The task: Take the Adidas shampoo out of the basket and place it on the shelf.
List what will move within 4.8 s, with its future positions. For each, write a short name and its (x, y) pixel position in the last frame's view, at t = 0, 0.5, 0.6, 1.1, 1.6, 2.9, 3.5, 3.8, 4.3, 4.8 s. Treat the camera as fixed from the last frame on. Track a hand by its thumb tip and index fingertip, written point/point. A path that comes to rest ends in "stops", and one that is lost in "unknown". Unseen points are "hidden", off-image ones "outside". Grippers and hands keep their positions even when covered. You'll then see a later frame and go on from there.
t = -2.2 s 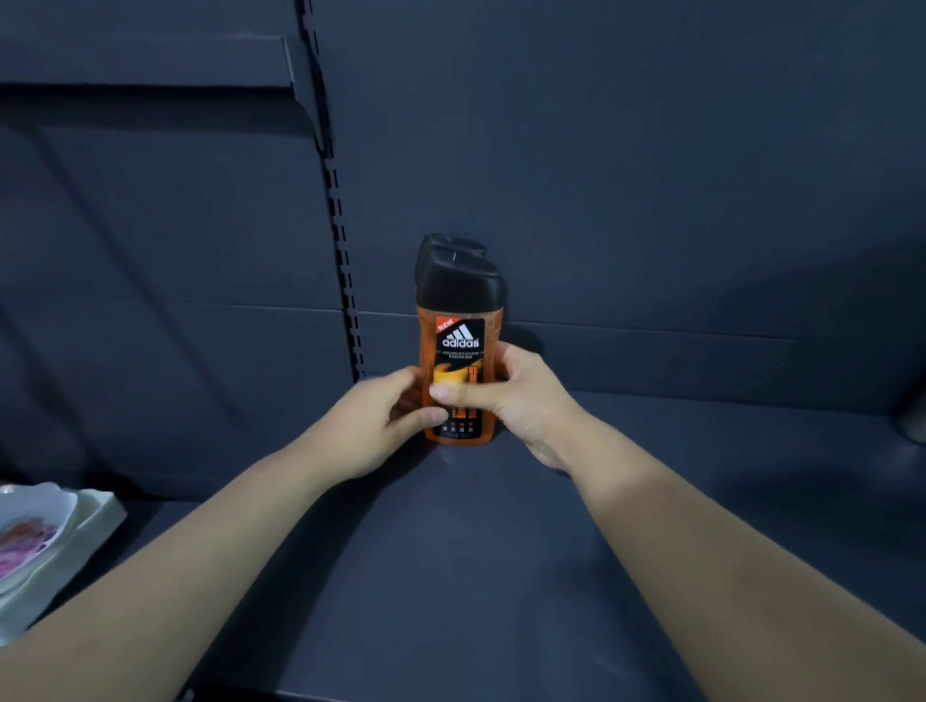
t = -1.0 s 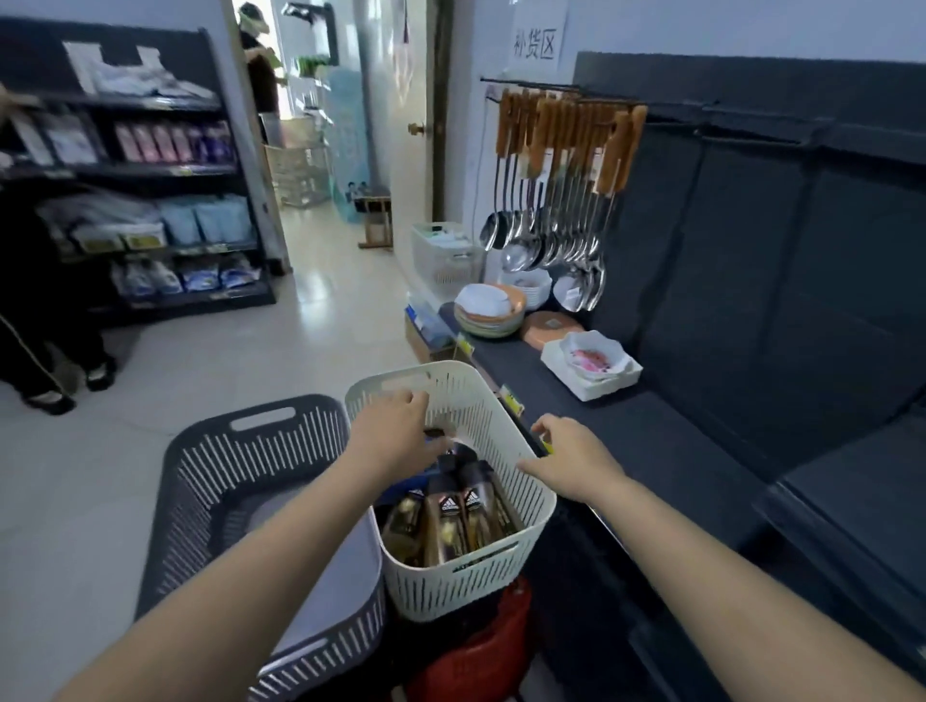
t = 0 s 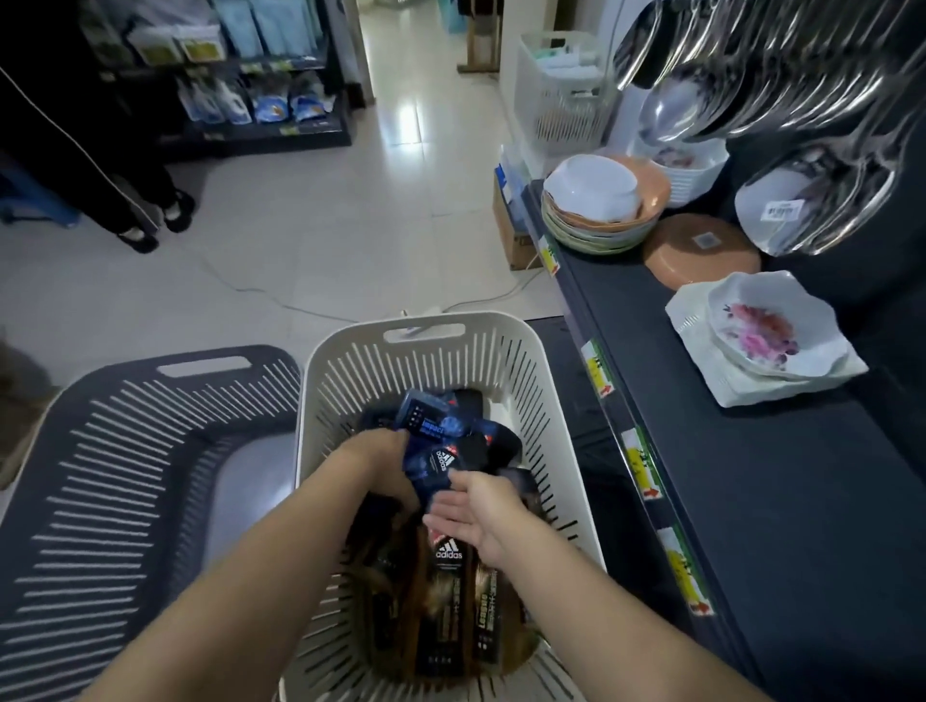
blue Adidas bottle: (438, 465) (495, 404) (504, 412) (511, 420) (518, 419) hidden hidden hidden hidden hidden
blue Adidas bottle: (433, 418) (433, 418) (444, 422) (453, 430) (434, 415) hidden hidden hidden hidden hidden
left hand: (419, 505)/(403, 443) (452, 390)/(445, 406) (437, 424)/(432, 391) (447, 442)/(453, 398) (435, 437)/(452, 438) unknown
right hand: (442, 475)/(443, 491) (485, 359)/(475, 380) (489, 361)/(480, 386) (530, 354)/(478, 409) (515, 359)/(481, 404) unknown

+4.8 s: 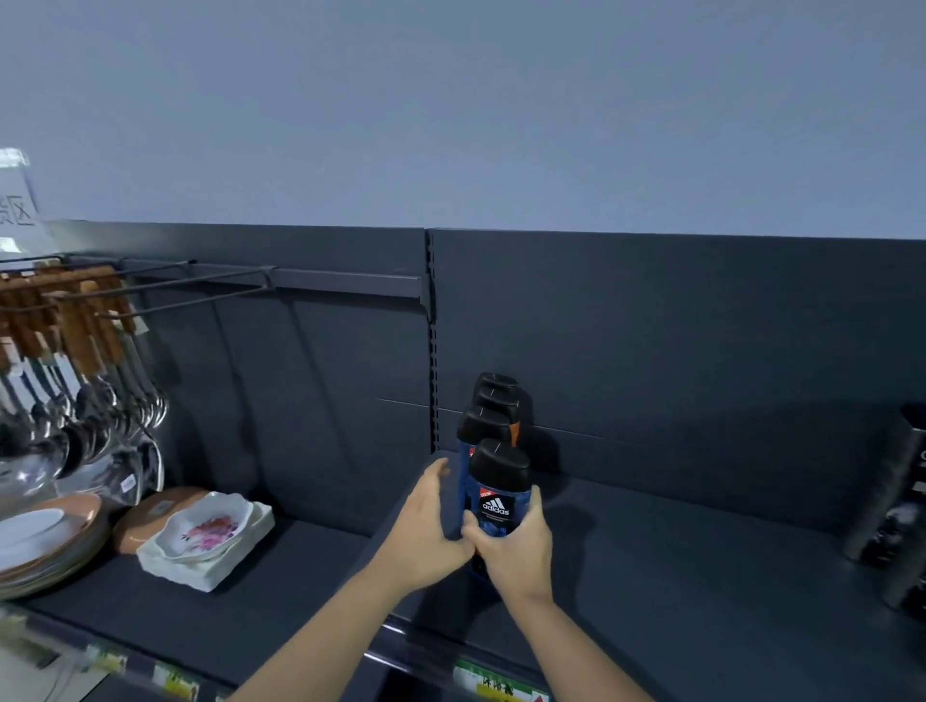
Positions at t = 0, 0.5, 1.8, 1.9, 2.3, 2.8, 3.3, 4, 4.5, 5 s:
blue Adidas bottle: (496, 507) (468, 501) (464, 494) (468, 481) stops
blue Adidas bottle: outside outside outside outside outside outside outside outside outside (143, 641)
gold Adidas bottle: outside outside outside outside outside outside outside outside outside (336, 638)
left hand: (471, 534)/(446, 455) (487, 528)/(468, 458) (495, 544)/(468, 461) (477, 554)/(437, 460) (180, 656)/(166, 562) outside outside outside outside (279, 601)/(225, 567)
right hand: (464, 523)/(492, 495) (453, 540)/(533, 459) (459, 584)/(560, 468) (454, 595)/(559, 471) (234, 625)/(313, 516) outside outside outside outside (301, 632)/(360, 596)

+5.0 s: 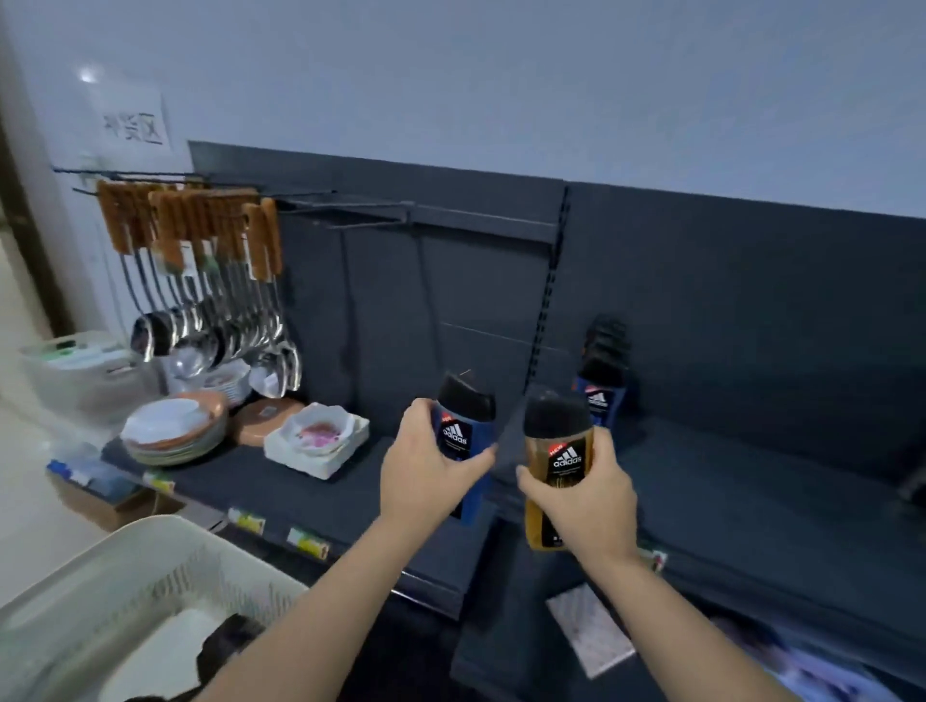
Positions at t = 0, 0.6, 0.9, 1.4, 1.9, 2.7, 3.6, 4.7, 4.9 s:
blue Adidas bottle: (462, 441) (595, 430) (590, 426) stops
gold Adidas bottle: (557, 470) (716, 438) (664, 394) (653, 380) (652, 377) (654, 360) stops
gold Adidas bottle: outside outside outside outside outside outside outside outside (226, 673)
left hand: (499, 448)/(453, 422) (620, 441)/(574, 419) (619, 440)/(574, 418) (622, 440)/(575, 417) (620, 440)/(574, 417) (386, 564)/(320, 494) outside outside (140, 652)/outside
right hand: (518, 470)/(562, 450) (690, 428)/(739, 422) (645, 389)/(683, 381) (630, 375)/(671, 367) (631, 384)/(687, 373) (454, 527)/(458, 508) outside/(213, 640) (163, 673)/(196, 653) (141, 623)/(172, 632)

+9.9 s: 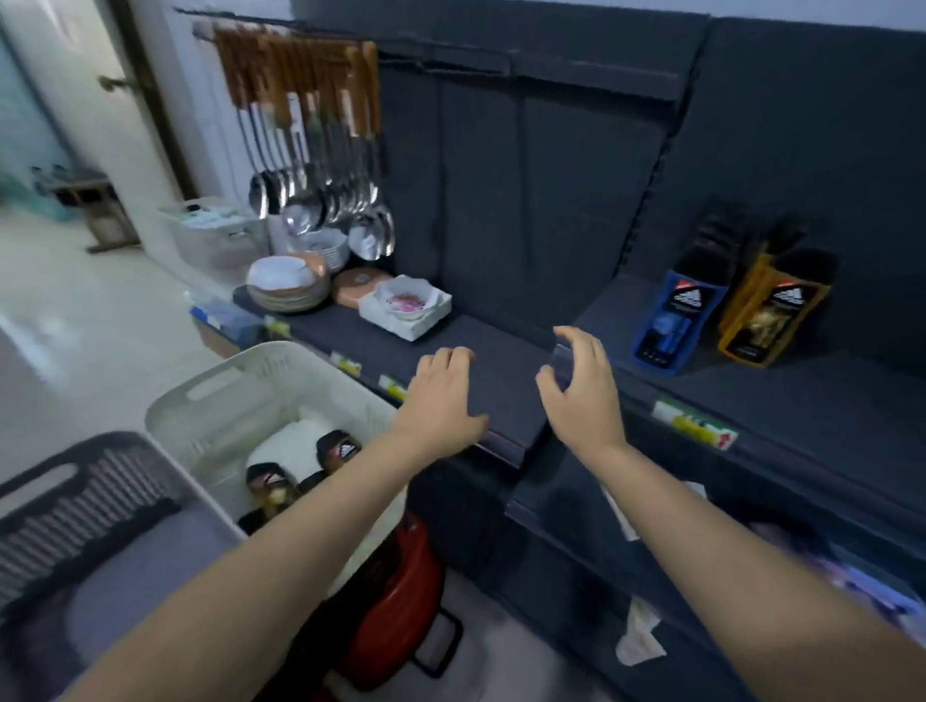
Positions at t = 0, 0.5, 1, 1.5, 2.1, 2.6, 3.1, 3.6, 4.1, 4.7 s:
gold Adidas bottle: hidden (295, 514) (295, 514) (287, 511) (291, 447) (524, 382) (828, 383) (818, 343) (813, 316) (811, 315)
gold Adidas bottle: hidden (358, 468) (358, 468) (354, 470) (367, 366) (705, 368) outside outside (924, 374) (920, 379)
left hand: (488, 410)/(471, 355) (280, 446)/(250, 411) (302, 483)/(262, 450) (322, 490)/(252, 468) (325, 413)/(286, 425) (565, 383)/(536, 354) (865, 411)/(830, 356) (833, 368)/(808, 322) (816, 347)/(792, 295) (781, 369)/(748, 313)
right hand: (546, 365)/(553, 329) (326, 418)/(333, 398) (340, 482)/(358, 443) (338, 490)/(359, 449) (334, 372)/(373, 350) (663, 358)/(737, 339) (922, 396)/outside (888, 385)/outside (864, 372)/outside (866, 372)/outside

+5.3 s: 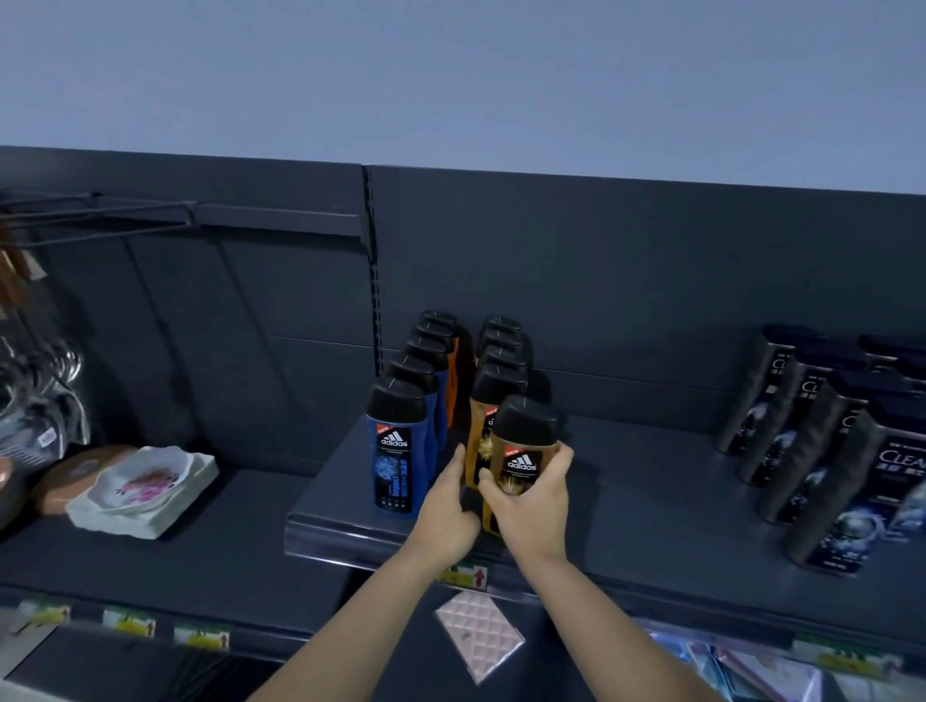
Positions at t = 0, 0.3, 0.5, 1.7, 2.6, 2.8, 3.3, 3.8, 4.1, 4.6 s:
gold Adidas bottle: (518, 466) (498, 461) (495, 466) hidden hidden hidden hidden hidden (498, 461) (498, 461)
green Adidas bottle: outside outside outside outside outside outside outside outside outside (531, 611)
green Adidas bottle: outside outside outside outside outside outside outside outside (138, 679) (673, 546)
left hand: (468, 518)/(470, 442) (442, 556)/(451, 471) (423, 569)/(403, 479) outside outside outside outside outside outside (586, 677)/(529, 577)
right hand: (481, 472)/(530, 440) (462, 470)/(515, 435) (457, 480)/(542, 442) outside outside outside outside outside (83, 659)/(193, 513) (624, 528)/(712, 467)

